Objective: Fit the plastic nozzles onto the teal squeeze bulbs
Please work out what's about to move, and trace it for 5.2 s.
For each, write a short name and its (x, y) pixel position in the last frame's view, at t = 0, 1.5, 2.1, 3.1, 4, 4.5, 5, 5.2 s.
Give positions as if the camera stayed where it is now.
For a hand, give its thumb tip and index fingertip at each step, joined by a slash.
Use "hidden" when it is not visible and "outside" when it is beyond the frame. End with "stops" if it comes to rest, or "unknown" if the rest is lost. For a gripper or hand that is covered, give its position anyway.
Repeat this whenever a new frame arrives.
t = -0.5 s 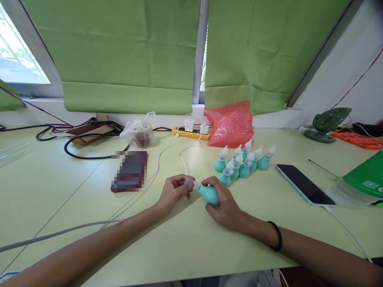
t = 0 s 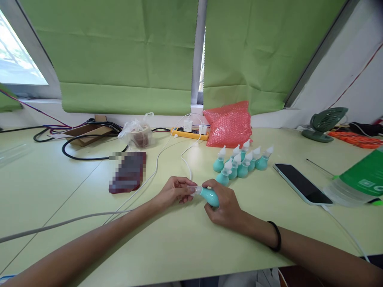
teal squeeze bulb: (210, 197) (244, 171) (237, 179) (215, 198) (214, 196) (206, 158) (195, 157) (197, 157)
clear plastic nozzle base: (197, 191) (231, 161) (222, 170) (202, 191) (200, 191) (200, 146) (194, 149) (198, 149)
white nozzle tip: (215, 186) (215, 186) (198, 182) (192, 187) (192, 187) (195, 137) (194, 143) (199, 144)
left hand: (197, 190)/(198, 189) (202, 194)/(205, 177) (199, 185)/(201, 181) (194, 191)/(195, 185) (194, 191)/(200, 189) (187, 188)/(191, 182) (191, 198)/(196, 190) (192, 200)/(197, 190)
right hand: (212, 203)/(203, 190) (225, 170)/(229, 163) (221, 178)/(222, 170) (205, 198)/(204, 193) (202, 198)/(201, 192) (202, 150)/(194, 134) (195, 149)/(193, 145) (198, 149)/(195, 142)

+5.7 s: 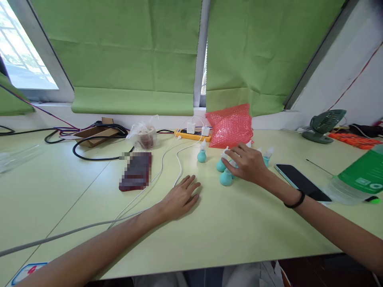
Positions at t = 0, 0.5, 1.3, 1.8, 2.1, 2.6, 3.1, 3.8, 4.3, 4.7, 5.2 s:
teal squeeze bulb: (226, 179) (198, 202) (192, 201) (190, 196) (188, 193) (188, 192) (189, 206) (191, 208) stops
clear plastic nozzle base: (221, 181) (210, 195) (204, 195) (200, 191) (198, 188) (197, 187) (196, 187) (198, 189) stops
white nozzle tip: (231, 163) (219, 191) (211, 192) (213, 174) (205, 185) stops
left hand: (198, 197)/(202, 186) (208, 207)/(208, 193) (205, 201)/(208, 197) (201, 196)/(201, 190) (198, 192)/(198, 187) (198, 190)/(198, 187) (200, 190)/(197, 191) (202, 193)/(196, 192) (202, 198)/(197, 193) stops
right hand: (224, 158)/(226, 156) (205, 191)/(215, 191) (207, 179)/(218, 201) (209, 175)/(212, 180) (206, 189)/(202, 182) (207, 186)/(206, 181) (204, 191)/(201, 191) (204, 191)/(202, 192) (206, 192)/(204, 195) stops

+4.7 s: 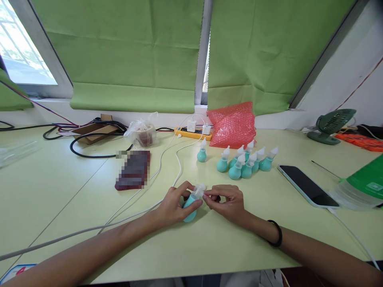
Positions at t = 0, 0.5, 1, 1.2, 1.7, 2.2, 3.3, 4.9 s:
teal squeeze bulb: (190, 211) (189, 211) (188, 209) (188, 209) (188, 207) (184, 189) (196, 208) (189, 182)
clear plastic nozzle base: (198, 192) (198, 191) (196, 189) (195, 188) (195, 188) (194, 182) (208, 205) (209, 180)
left hand: (200, 202)/(196, 195) (199, 199)/(195, 193) (197, 193)/(192, 190) (198, 194)/(193, 192) (196, 190)/(190, 188) (193, 187)/(194, 181) (207, 214)/(205, 209) (190, 186)/(193, 174)
right hand: (206, 196)/(204, 199) (206, 196)/(204, 199) (205, 194)/(202, 194) (205, 194)/(200, 192) (206, 195)/(204, 198) (213, 184)/(212, 186) (206, 195)/(217, 209) (211, 175)/(211, 166)

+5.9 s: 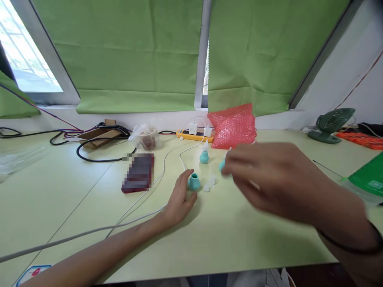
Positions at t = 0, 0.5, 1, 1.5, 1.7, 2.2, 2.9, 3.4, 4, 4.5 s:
teal squeeze bulb: (223, 166) (223, 161) (202, 208) (197, 205) (194, 200) (197, 210) (195, 214) (194, 216) (193, 214) (194, 211)
clear plastic nozzle base: (228, 157) (229, 155) (211, 197) (208, 195) (206, 191) (203, 191) (199, 192) (198, 191) stops
white nozzle tip: (231, 153) (233, 152) (218, 187) (222, 178) (219, 177) (218, 183) stops
left hand: (194, 193)/(195, 171) (199, 200)/(204, 183) (212, 211)/(205, 217) (208, 205)/(208, 199) (203, 197)/(206, 197) (206, 200)/(204, 195) (200, 195)/(202, 203) (200, 195)/(198, 203) (201, 196)/(197, 204) (199, 192)/(198, 198)
right hand: (231, 175)/(226, 169) (231, 157)/(235, 158) (208, 184)/(215, 195) (218, 169)/(223, 181) (219, 173)/(222, 181) (217, 171)/(218, 177) (206, 197)/(203, 194) (207, 196)/(203, 192) (208, 198)/(203, 197) (208, 189)/(207, 190)

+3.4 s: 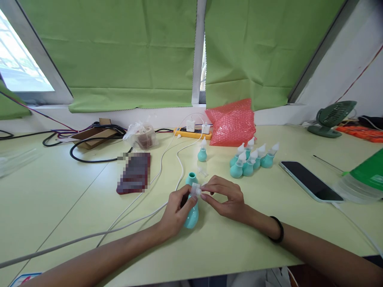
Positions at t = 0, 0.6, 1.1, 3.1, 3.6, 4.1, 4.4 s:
teal squeeze bulb: (191, 217) (191, 215) (191, 212) (199, 207) (198, 207) (196, 206) (194, 205)
clear plastic nozzle base: (195, 191) (195, 190) (195, 188) (195, 188) (195, 188) (203, 197) (208, 201)
left hand: (197, 195)/(195, 203) (197, 196)/(194, 204) (196, 192)/(196, 198) (200, 194)/(198, 195) (200, 194)/(199, 195) (200, 196)/(202, 196) (202, 205)/(203, 204)

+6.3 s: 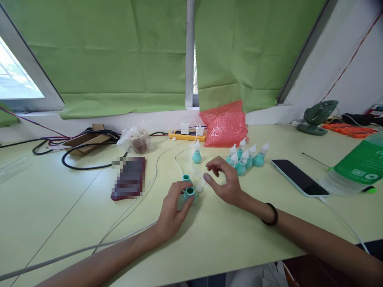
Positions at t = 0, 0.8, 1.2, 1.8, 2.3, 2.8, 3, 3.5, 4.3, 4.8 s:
teal squeeze bulb with nozzle: (231, 171) (231, 171) (231, 171) (230, 170) (219, 167) (188, 220) (194, 222) (193, 217) (192, 227) hidden
left hand: (193, 198)/(195, 189) (192, 200)/(194, 188) (192, 200)/(194, 189) (191, 203)/(196, 193) (200, 229)/(212, 225) (195, 219)/(203, 209) (194, 227)/(206, 209) (202, 220)/(204, 210) (197, 205)/(195, 207) unknown

